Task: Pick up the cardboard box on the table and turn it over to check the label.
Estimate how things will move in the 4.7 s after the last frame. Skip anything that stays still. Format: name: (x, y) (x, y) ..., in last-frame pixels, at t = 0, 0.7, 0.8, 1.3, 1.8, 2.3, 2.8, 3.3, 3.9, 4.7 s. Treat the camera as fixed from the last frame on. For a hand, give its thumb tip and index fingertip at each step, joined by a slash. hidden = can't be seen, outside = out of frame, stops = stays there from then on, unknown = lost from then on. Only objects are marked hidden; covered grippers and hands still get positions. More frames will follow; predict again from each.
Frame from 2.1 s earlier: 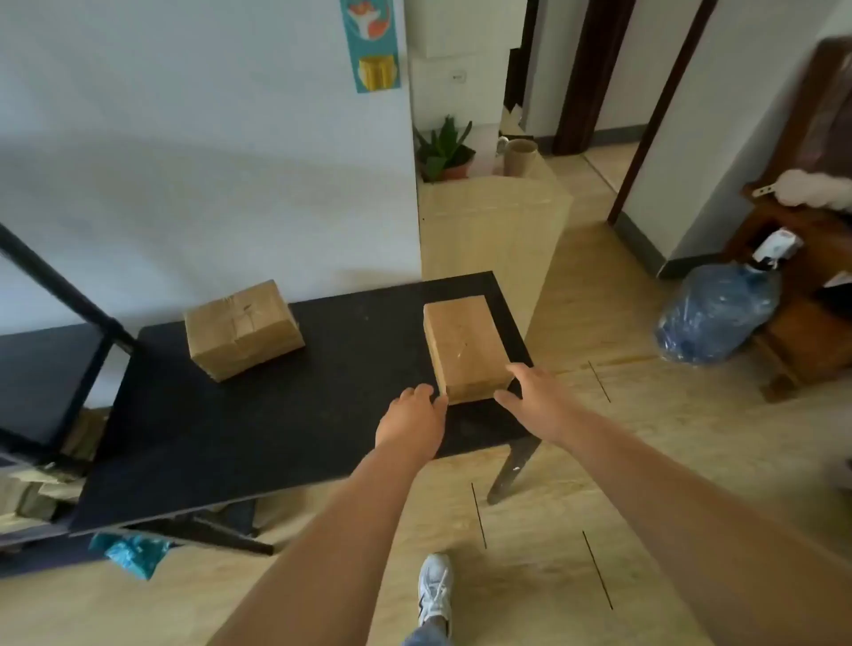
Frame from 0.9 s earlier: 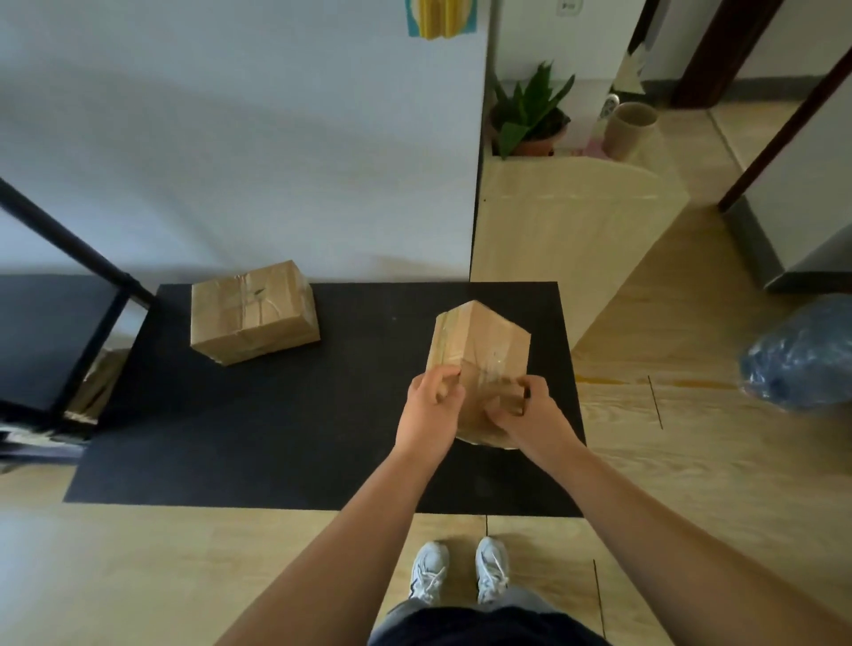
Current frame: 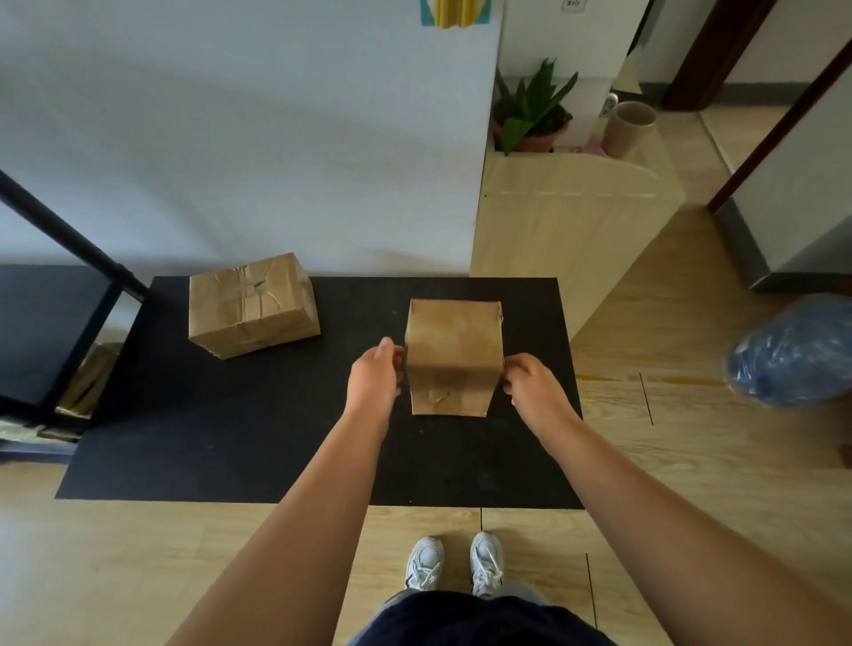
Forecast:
brown cardboard box with shipping label: (455, 357) (461, 338) (463, 350) (457, 385) (479, 432) (474, 404) (467, 415) (474, 359) (500, 254) (503, 248)
left hand: (388, 343)/(407, 353) (422, 355)/(409, 327) (426, 365)/(412, 339) (433, 414)/(414, 393) (423, 409)/(442, 382) (427, 405)/(392, 372) (446, 418)/(428, 389) (447, 355)/(414, 335) (451, 271)/(412, 232) (427, 257)/(409, 227)
right hand: (507, 362)/(497, 362) (494, 351)/(502, 331) (491, 368)/(500, 349) (480, 415)/(494, 401) (492, 399)/(483, 346) (493, 387)/(521, 364) (482, 406)/(512, 396) (490, 363)/(510, 353) (545, 285)/(553, 257) (574, 285)/(573, 244)

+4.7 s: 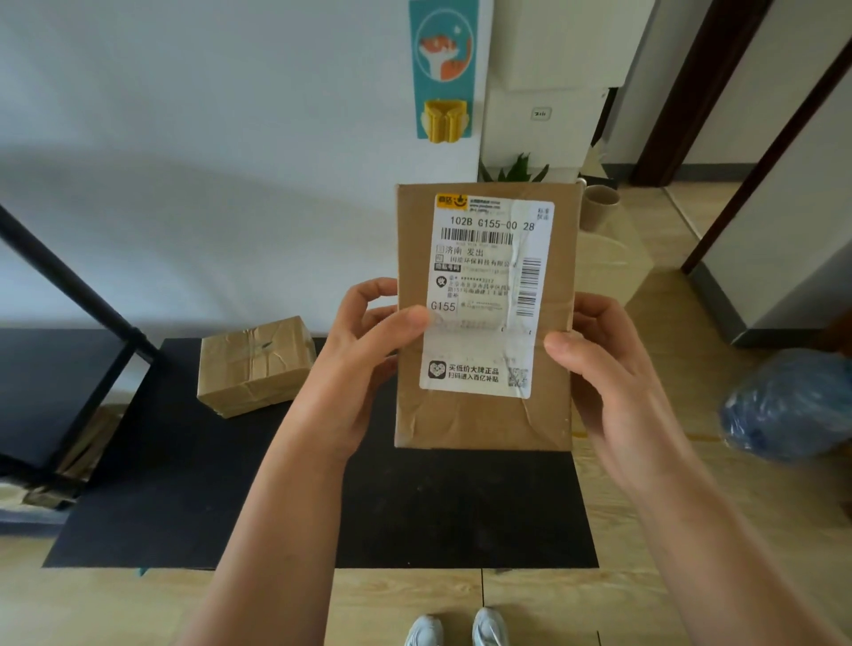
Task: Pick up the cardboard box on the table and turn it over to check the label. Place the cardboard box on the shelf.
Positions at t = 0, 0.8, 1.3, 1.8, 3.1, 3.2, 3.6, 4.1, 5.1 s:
brown cardboard box with shipping label: (487, 316) (501, 340) (510, 340) (416, 397) outside outside outside outside outside
left hand: (426, 324)/(409, 297) (461, 350)/(427, 296) (468, 361)/(433, 297) (395, 418)/(357, 376) outside outside outside outside outside
right hand: (546, 345)/(545, 312) (553, 365)/(539, 305) (568, 371)/(552, 303) (462, 401)/(458, 360) outside outside outside outside outside

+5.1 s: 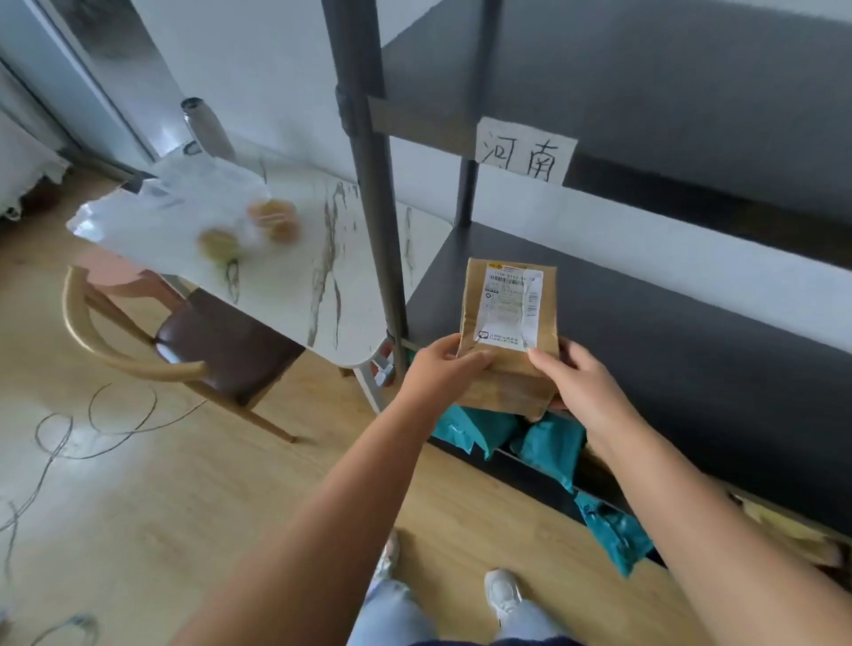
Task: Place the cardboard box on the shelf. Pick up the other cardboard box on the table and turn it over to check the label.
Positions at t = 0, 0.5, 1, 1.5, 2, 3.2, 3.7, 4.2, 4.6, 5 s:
brown cardboard box with shipping label: (509, 336) (512, 275) (507, 280) (509, 285) (509, 285) hidden hidden hidden hidden hidden
left hand: (492, 352)/(487, 345) (477, 298)/(484, 290) (474, 289)/(463, 284) (438, 380)/(435, 352) (507, 556)/(511, 506) outside outside outside outside outside
right hand: (530, 343)/(543, 333) (522, 305)/(548, 292) (521, 304)/(532, 294) (536, 381)/(542, 387) (562, 588)/(578, 573) outside outside outside outside outside

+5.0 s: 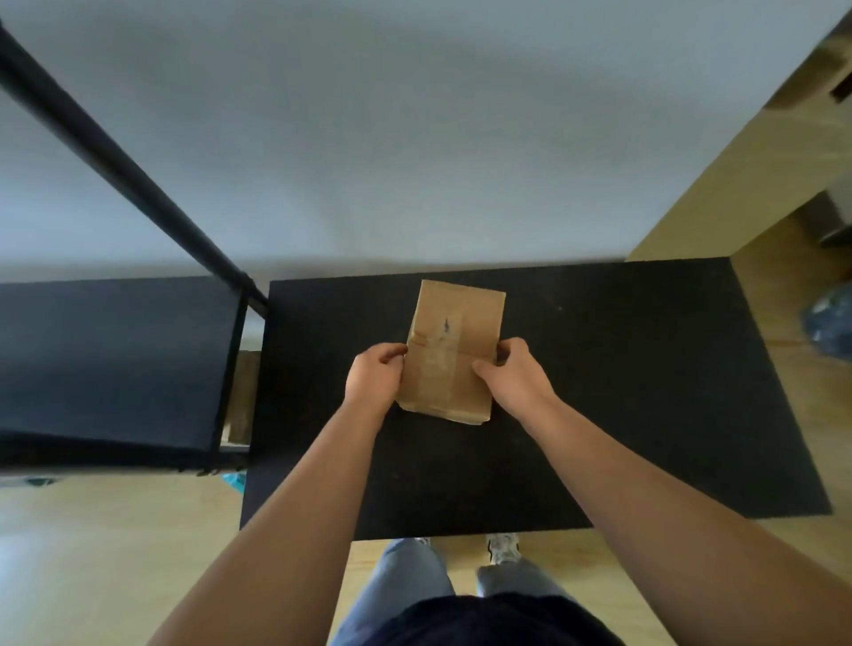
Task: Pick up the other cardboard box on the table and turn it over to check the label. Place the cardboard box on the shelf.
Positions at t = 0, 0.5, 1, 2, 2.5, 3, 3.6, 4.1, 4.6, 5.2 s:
taped cardboard box with shipping label: (451, 352) (478, 365) (521, 374) (516, 380) (520, 386) (569, 301) (619, 300) (625, 290) (626, 302) (436, 449)
left hand: (397, 354)/(406, 344) (466, 380)/(429, 360) (488, 390)/(463, 372) (485, 412)/(466, 383) (511, 406)/(477, 402) (553, 327)/(503, 323) (616, 359)/(526, 270) (642, 304)/(538, 270) (667, 354)/(539, 292) (399, 546)/(365, 496)
right hand: (476, 359)/(497, 345) (521, 380)/(528, 357) (570, 372)/(572, 360) (558, 401)/(564, 382) (552, 404)/(559, 396) (678, 319)/(625, 295) (739, 373)/(675, 244) (751, 334)/(687, 254) (744, 328)/(681, 265) (495, 465)/(469, 447)

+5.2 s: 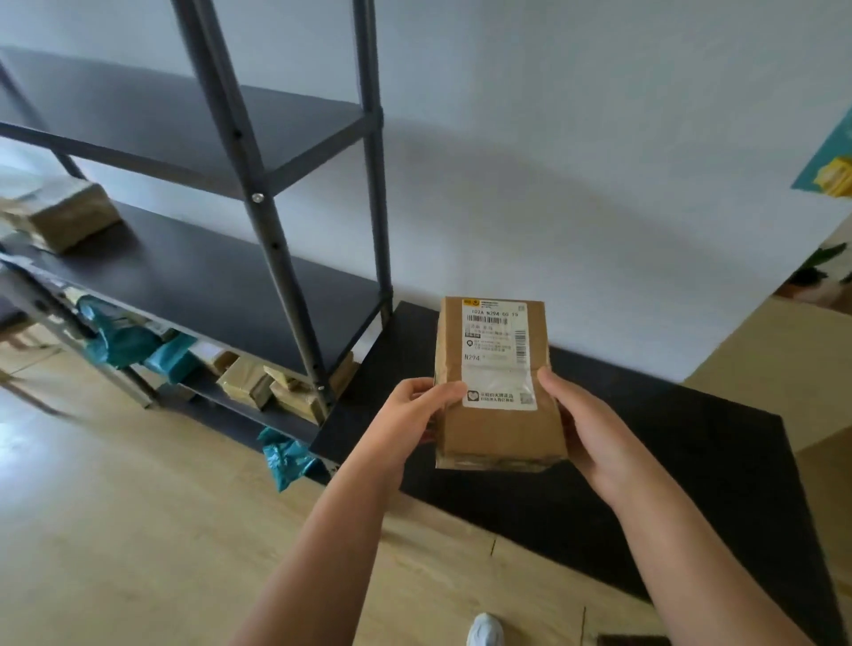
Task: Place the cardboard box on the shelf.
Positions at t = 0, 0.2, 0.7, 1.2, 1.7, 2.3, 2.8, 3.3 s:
taped cardboard box with shipping label: (495, 382) (356, 432) (50, 490) outside outside outside outside outside
left hand: (467, 389)/(444, 386) (316, 439)/(310, 440) outside/(22, 513) outside outside outside outside outside
right hand: (535, 373)/(519, 380) (386, 424)/(390, 430) (85, 491)/(115, 493) outside/(2, 368) outside outside outside outside

